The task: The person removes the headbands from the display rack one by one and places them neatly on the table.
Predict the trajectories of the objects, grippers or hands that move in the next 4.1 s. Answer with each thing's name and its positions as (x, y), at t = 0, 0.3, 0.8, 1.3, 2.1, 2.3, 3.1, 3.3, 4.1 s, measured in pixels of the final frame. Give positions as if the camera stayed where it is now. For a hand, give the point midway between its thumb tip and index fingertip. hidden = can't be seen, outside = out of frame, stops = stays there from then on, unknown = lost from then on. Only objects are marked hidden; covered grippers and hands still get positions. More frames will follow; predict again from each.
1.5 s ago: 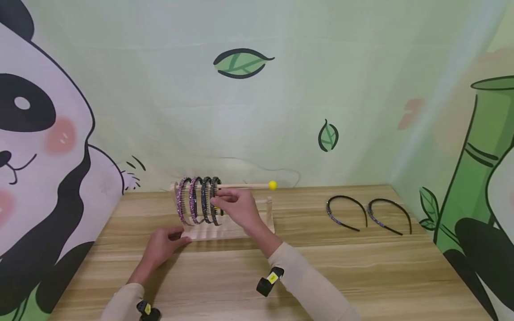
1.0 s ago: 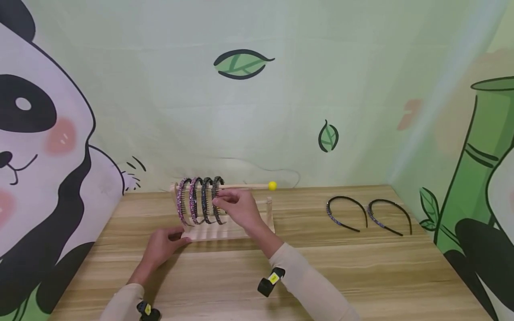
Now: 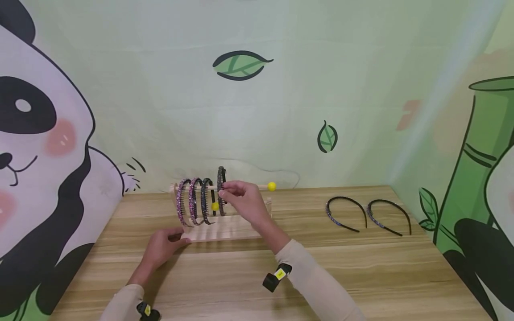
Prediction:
black toothed headband: (222, 191) (223, 190) (227, 185) (237, 180) (260, 175) (264, 175) (280, 179) (281, 181) (288, 188)
right hand: (220, 188) (222, 187) (226, 183) (236, 179) (257, 174) (260, 174) (274, 176) (274, 178) (277, 183)

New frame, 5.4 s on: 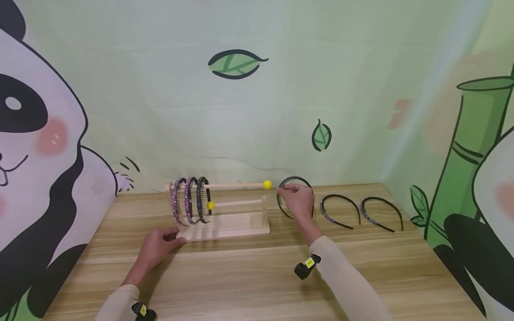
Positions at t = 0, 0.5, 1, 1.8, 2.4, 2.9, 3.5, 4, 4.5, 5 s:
black toothed headband: (294, 196) (295, 200) (295, 204) (295, 208) stops
right hand: (275, 186) (275, 190) (275, 193) (275, 196) (275, 200) (278, 198) (285, 178) (280, 171) (259, 176) (235, 184)

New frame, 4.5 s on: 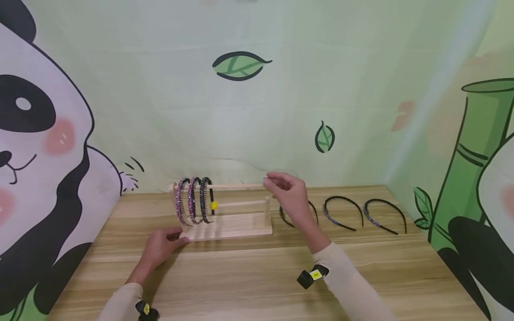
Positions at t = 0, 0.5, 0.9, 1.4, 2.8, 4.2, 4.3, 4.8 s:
dark beaded toothed headband: (205, 200) (205, 200) (205, 200) (205, 200) (205, 199) (212, 194) (213, 193) (218, 190)
right hand: (262, 177) (238, 185) (227, 188) (218, 194) (204, 197) (212, 192) (212, 190) (218, 188)

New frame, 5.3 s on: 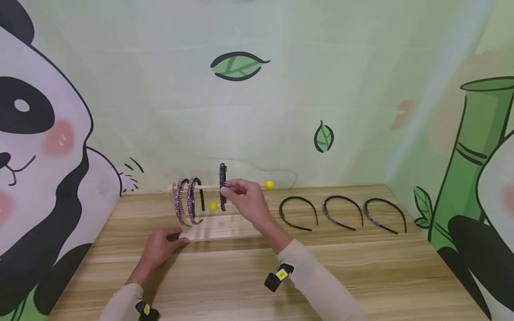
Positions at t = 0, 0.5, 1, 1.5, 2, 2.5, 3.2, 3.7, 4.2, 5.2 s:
dark beaded toothed headband: (222, 187) (230, 182) (243, 178) (259, 176) (269, 174) (284, 175) (311, 181) (335, 190) (363, 201) (403, 233)
right hand: (222, 185) (228, 181) (241, 176) (255, 174) (264, 172) (278, 173) (299, 177) (319, 185) (342, 195) (373, 224)

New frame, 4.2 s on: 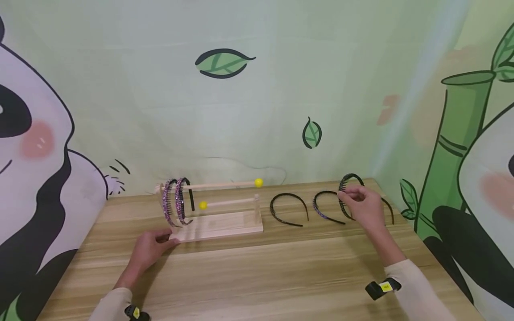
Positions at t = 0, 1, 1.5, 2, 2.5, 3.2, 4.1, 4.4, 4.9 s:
dark beaded toothed headband: (351, 196) (389, 226) (400, 239) (403, 246) (402, 249) stops
right hand: (331, 190) (362, 218) (367, 227) (368, 232) (366, 236) (366, 233) (331, 202) (308, 194) (266, 193)

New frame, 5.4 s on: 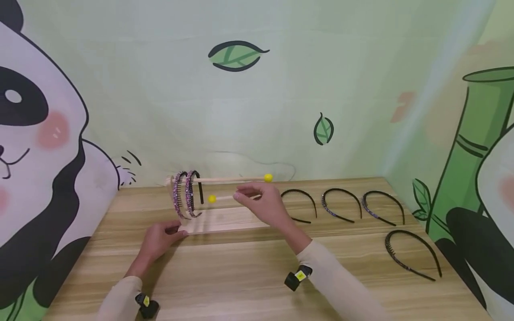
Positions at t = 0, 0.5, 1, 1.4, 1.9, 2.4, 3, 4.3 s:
purple rhinestone headband: (191, 194) (191, 194) (191, 194) (190, 194) (191, 194) (194, 187) (200, 177) (239, 169)
right hand: (235, 190) (209, 188) (194, 188) (190, 190) (192, 191) (196, 184) (201, 176) (238, 170)

